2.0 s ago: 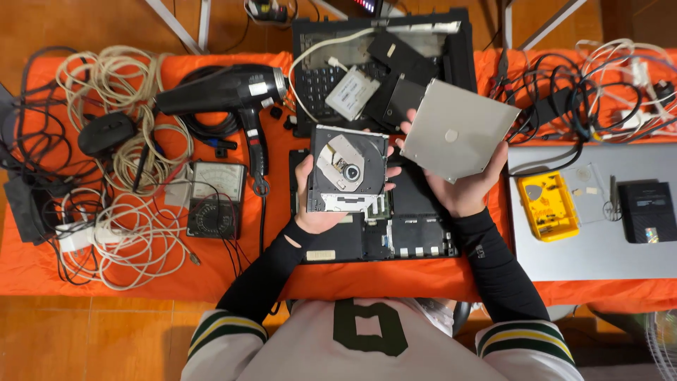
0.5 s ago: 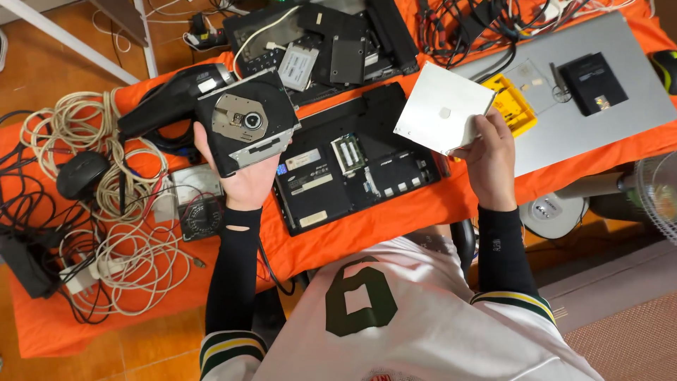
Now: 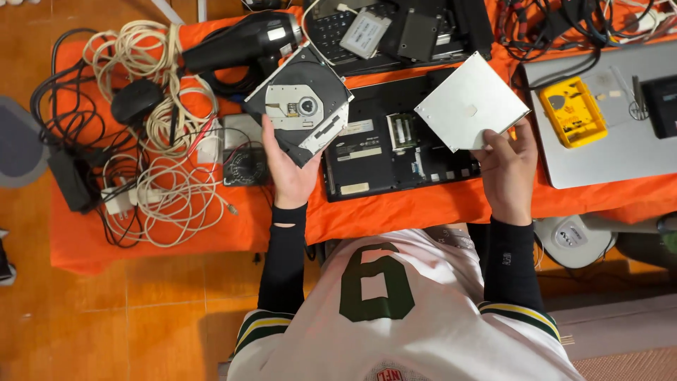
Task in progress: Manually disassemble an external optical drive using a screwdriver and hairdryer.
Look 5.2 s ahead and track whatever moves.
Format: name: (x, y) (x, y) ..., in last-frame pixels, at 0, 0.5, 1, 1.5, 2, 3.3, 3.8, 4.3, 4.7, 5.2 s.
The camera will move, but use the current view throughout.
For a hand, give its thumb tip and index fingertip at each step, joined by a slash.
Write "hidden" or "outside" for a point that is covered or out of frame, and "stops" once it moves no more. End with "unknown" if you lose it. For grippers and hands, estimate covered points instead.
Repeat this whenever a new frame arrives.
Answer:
open optical drive mechanism: (299, 105) (336, 150) (364, 170) stops
silver metal drive cover: (471, 105) (453, 106) (434, 105) (361, 110) (354, 103) (352, 116) stops
yellow-handled screwdriver: hidden hidden (512, 138) (527, 136) (539, 134) (407, 145) (409, 141) (398, 144) (376, 152) (413, 142)
left hand: (263, 121)/(289, 98) (307, 137)/(317, 125) (340, 143)/(331, 125) (334, 139)/(344, 119) (338, 141)/(332, 116) (360, 151)/(354, 131) (363, 154)/(358, 134) (362, 153)/(355, 132) (366, 153)/(362, 138) (363, 151)/(358, 134)
right hand: (492, 133)/(501, 111) (475, 136)/(482, 118) (458, 135)/(464, 118) (476, 125)/(487, 103) (535, 137)/(542, 135) (410, 164)/(410, 141) (413, 161)/(417, 140) (406, 165)/(407, 145) (397, 175)/(394, 154) (421, 164)/(421, 145)

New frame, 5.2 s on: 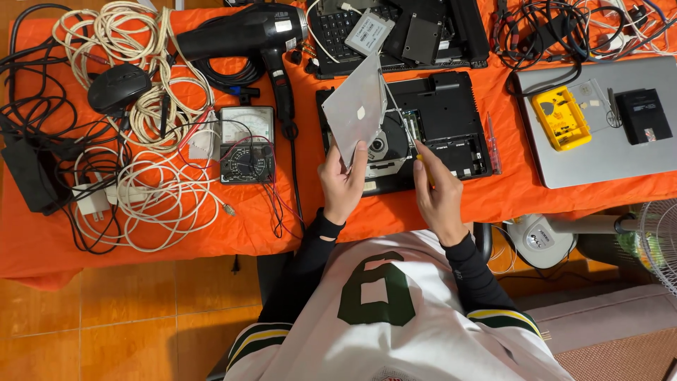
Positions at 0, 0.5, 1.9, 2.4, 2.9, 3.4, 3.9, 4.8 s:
silver metal drive cover: (357, 110) (348, 106) (388, 124) (385, 125) (382, 123) (378, 119) (367, 111) (374, 117)
yellow-handled screwdriver: (410, 141) (410, 160) (427, 166) (401, 157) (423, 150) (408, 148) (420, 154) (381, 169)
left hand: (362, 148)/(357, 131) (360, 147)/(354, 131) (367, 145)/(356, 115) (364, 146)/(354, 117) (362, 144)/(352, 114) (358, 141)/(348, 114) (350, 140)/(337, 111) (340, 146)/(335, 119)
right hand: (418, 163)/(418, 144) (423, 186)/(422, 168) (436, 174)/(434, 155) (413, 177)/(410, 157) (425, 172)/(426, 153) (413, 174)/(413, 155) (419, 175)/(419, 158) (401, 187)/(394, 172)

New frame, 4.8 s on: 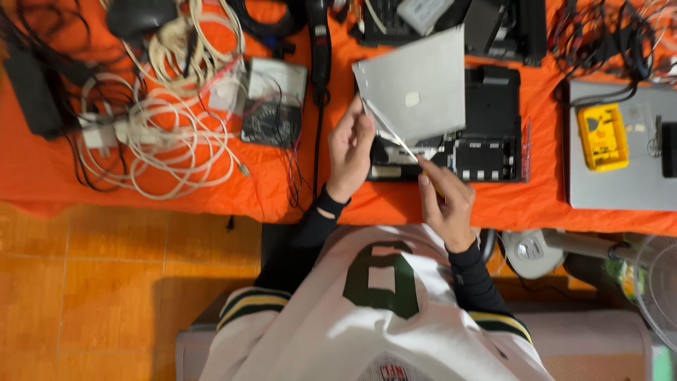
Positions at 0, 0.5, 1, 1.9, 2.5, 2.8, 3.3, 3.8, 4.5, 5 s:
silver metal drive cover: (413, 93) (409, 120) (402, 96) (374, 81) (363, 78) (365, 72) (371, 61) (235, 30) (241, 50) (250, 36)
yellow-handled screwdriver: (407, 151) (397, 153) (415, 148) (410, 124) (551, 93) (587, 99) (561, 99) (561, 98) stops
black hair dryer: (318, 42) (318, 42) (318, 42) (318, 42) (318, 42) (318, 42) (318, 42) (318, 42) outside outside
left hand: (370, 118)/(368, 88) (354, 119)/(363, 111) (351, 107)/(352, 89) (340, 111)/(333, 91) (339, 117)/(330, 99) (343, 116)/(333, 101) (363, 112)/(340, 89) (254, 79)/(210, 65) (252, 95)/(210, 84) (256, 82)/(218, 70)
right hand: (424, 174)/(421, 157) (419, 173)/(416, 159) (430, 171)/(425, 160) (421, 155)/(414, 144) (538, 129)/(540, 118) (571, 133)/(575, 122) (550, 135)/(553, 120) (543, 86)/(521, 81) outside (445, 3)/(447, 7)

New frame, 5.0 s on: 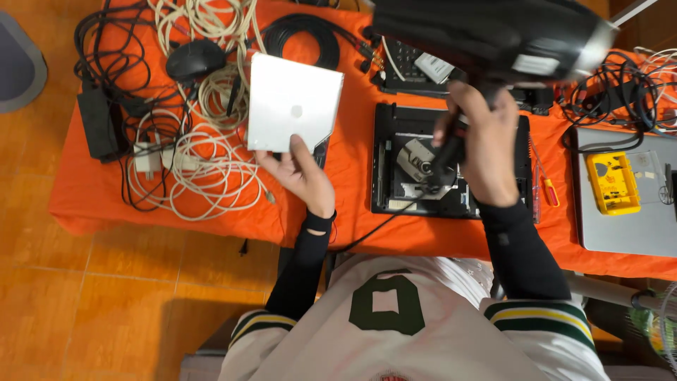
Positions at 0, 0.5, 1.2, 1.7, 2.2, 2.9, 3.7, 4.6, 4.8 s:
silver metal drive cover: (294, 105) (370, 104) (379, 111) (374, 115) (372, 111) (377, 107) (375, 106) (400, 104) (405, 103)
black hair dryer: (492, 37) (523, 171) (518, 179) (519, 182) (515, 182) (509, 186) (485, 193) (476, 201) (479, 199)
left hand: (295, 140)/(265, 129) (357, 139)/(349, 121) (369, 137)/(364, 126) (365, 139)/(357, 125) (347, 144)/(346, 121) (341, 142)/(352, 155) (342, 142)/(354, 129) (367, 144)/(379, 130) (385, 150)/(386, 137)
right hand: (455, 90)/(457, 91) (483, 194)/(482, 201) (477, 201)/(477, 205) (477, 203)/(476, 207) (474, 203)/(474, 206) (471, 208)/(471, 211) (456, 217)/(453, 212) (449, 225)/(440, 212) (447, 221)/(439, 210)

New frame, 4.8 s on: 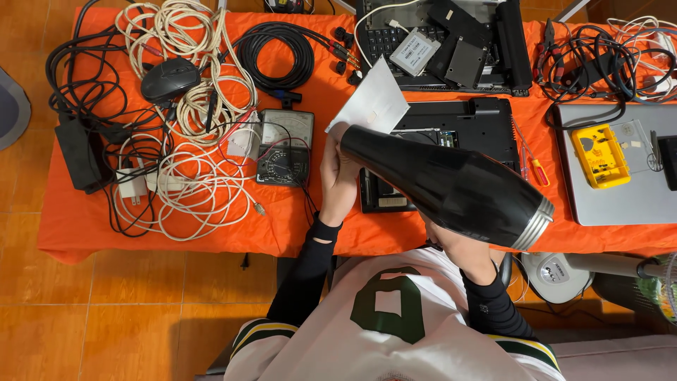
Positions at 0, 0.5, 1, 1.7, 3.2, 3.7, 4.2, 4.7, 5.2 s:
silver metal drive cover: (371, 102) (367, 110) (371, 113) (368, 114) (351, 109) (352, 111) (347, 109) stops
black hair dryer: (452, 188) (491, 164) (509, 164) (511, 161) (507, 154) (498, 154) (485, 162) (477, 164) (477, 163)
left hand: (357, 150)/(357, 137) (343, 144)/(357, 120) (347, 149)/(361, 129) (344, 150)/(355, 127) (325, 150)/(332, 125) (324, 153)/(331, 126) (321, 152)/(327, 124) stops
right hand: (428, 214)/(418, 204) (451, 187)/(449, 184) (462, 189)/(462, 184) (466, 185)/(468, 182) (465, 180)/(471, 176) (462, 181)/(464, 179) (451, 187)/(452, 189) (445, 191)/(445, 197) (445, 190)/(444, 193)

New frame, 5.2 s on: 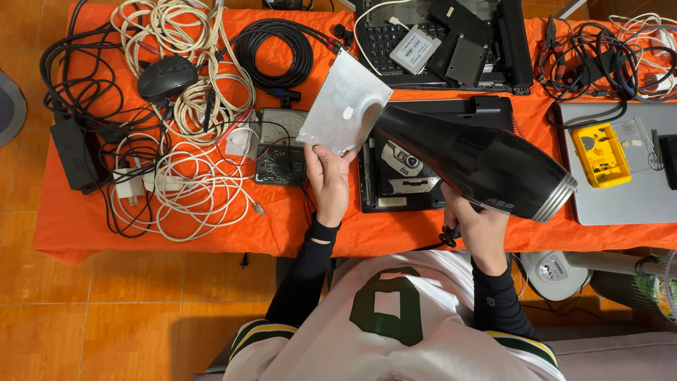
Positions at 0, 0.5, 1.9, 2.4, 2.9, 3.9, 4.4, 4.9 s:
silver metal drive cover: (345, 105) (345, 104) (354, 109) (358, 108) (357, 110) (337, 110) (416, 88) (512, 27)
black hair dryer: (480, 162) (478, 162) (482, 163) (479, 167) (498, 159) (502, 165) (594, 146) (623, 143)
left hand: (320, 148)/(324, 120) (320, 147)/(321, 117) (328, 150)/(337, 126) (338, 152)/(346, 130) (339, 151)/(343, 130) (316, 144)/(305, 121) (406, 113)/(393, 86) (496, 25)/(487, 17)
right hand: (447, 189)/(446, 192) (446, 189)/(446, 194) (448, 189)/(449, 192) (443, 194)/(440, 191) (458, 187)/(457, 185) (464, 191)/(462, 193) (550, 170)/(543, 171) (585, 167)/(578, 177)

